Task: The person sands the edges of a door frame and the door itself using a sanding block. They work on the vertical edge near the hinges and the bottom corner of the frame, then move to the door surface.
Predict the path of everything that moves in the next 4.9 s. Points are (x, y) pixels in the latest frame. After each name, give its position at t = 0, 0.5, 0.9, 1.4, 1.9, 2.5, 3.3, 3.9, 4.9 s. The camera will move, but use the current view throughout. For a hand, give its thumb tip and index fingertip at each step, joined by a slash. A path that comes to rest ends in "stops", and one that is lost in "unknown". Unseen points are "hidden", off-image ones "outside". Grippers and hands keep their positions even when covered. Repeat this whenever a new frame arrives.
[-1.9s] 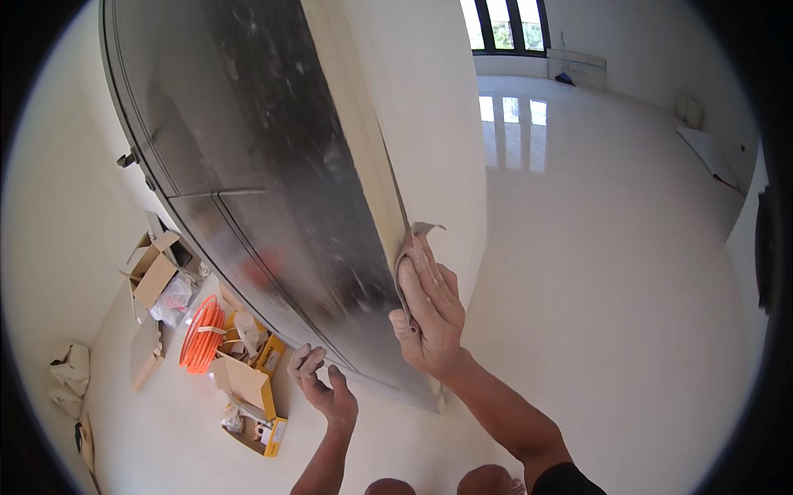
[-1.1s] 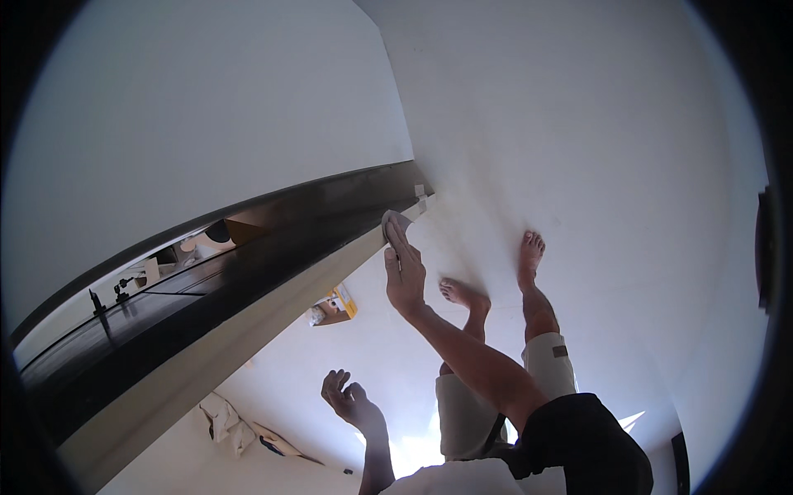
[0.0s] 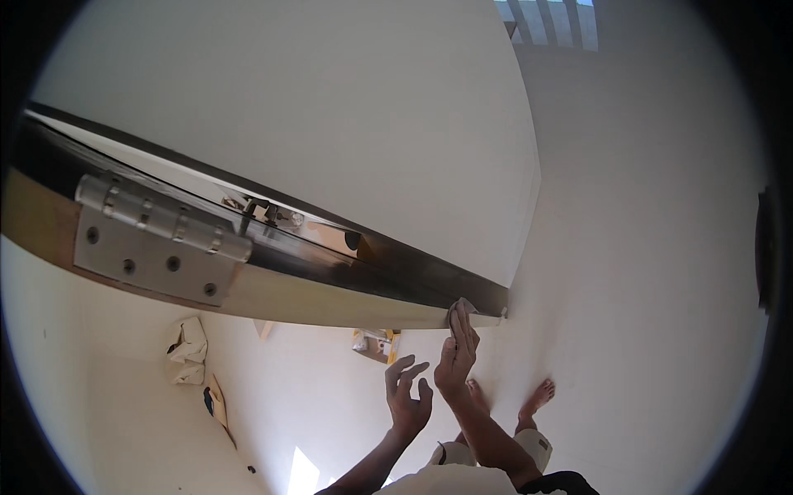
folded reddish-brown sandpaper: (462, 309) (590, 339) (607, 411) (589, 344) (575, 396) (568, 402) (613, 331) (545, 323) (437, 267)
left hand: (421, 384)/(425, 366) (471, 321)/(466, 307) (484, 330)/(480, 321) (491, 324)/(488, 317) (496, 327)/(490, 322) (492, 325)/(484, 326) (427, 299)/(450, 263) (312, 343)/(314, 304) (285, 308)/(276, 283)
right hand: (454, 336)/(458, 309) (613, 341)/(603, 330) (624, 410)/(613, 406) (607, 345)/(596, 345) (590, 392)/(577, 395) (584, 394)/(574, 397) (636, 323)/(624, 317) (565, 324)/(554, 305) (418, 315)/(424, 272)

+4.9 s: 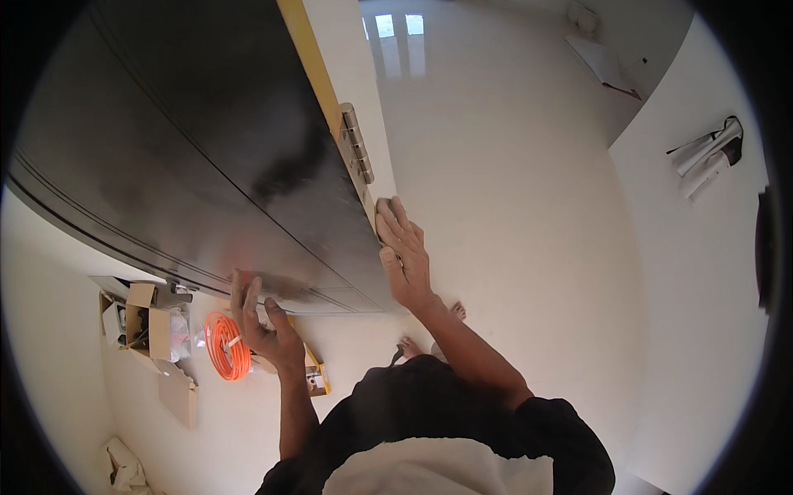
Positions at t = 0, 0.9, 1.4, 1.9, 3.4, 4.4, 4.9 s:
folded reddish-brown sandpaper: (385, 212) (409, 134) hidden hidden outside (275, 6) outside
left hand: (266, 301)/(255, 277) (328, 260)/(307, 226) (368, 267)/(330, 259) (384, 315)/(354, 308) (422, 352)/(403, 344) (433, 341)/(415, 338) (433, 348)/(415, 346)
right hand: (383, 250)/(376, 220) (419, 173)/(407, 132) unknown

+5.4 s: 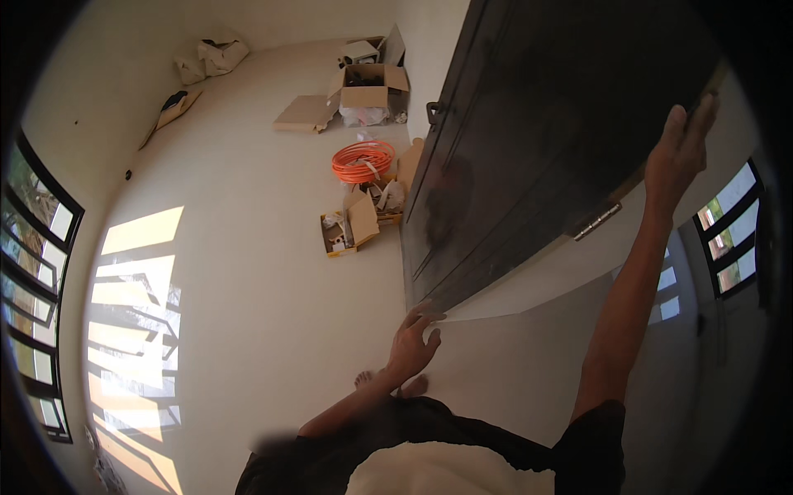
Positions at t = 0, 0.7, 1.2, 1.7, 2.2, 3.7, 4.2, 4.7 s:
folded reddish-brown sandpaper: (698, 114) (587, 285) (633, 261) (629, 211) (643, 205) (654, 208) (637, 223) (630, 224)
left hand: (435, 333)/(440, 318) (570, 299)/(585, 258) (585, 269)/(596, 242) (551, 245)/(562, 222) (576, 236)/(575, 188) (585, 229)/(591, 187) stops
right hand: (675, 105)/(706, 97) (603, 295)/(606, 266) (639, 246)/(624, 232) (620, 190)/(623, 198) (622, 185)/(636, 193) (624, 189)/(650, 191) (614, 212)/(638, 210) (606, 213)/(634, 208)

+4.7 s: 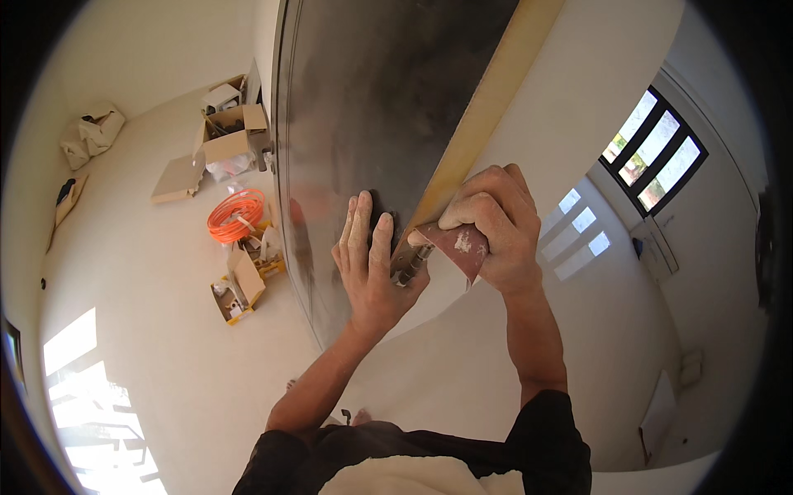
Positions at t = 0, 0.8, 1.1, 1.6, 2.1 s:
folded reddish-brown sandpaper: (456, 246) (522, 171) (512, 172) (492, 183) (466, 200)
left hand: (411, 252)/(387, 211) (417, 256)/(409, 224) (416, 257)/(405, 226) (408, 259)/(391, 222) (406, 256)/(391, 224)
right hand: (414, 242)/(454, 223) (451, 160)/(503, 157) (444, 150)/(493, 152) (441, 160)/(475, 164) (428, 184)/(457, 183)

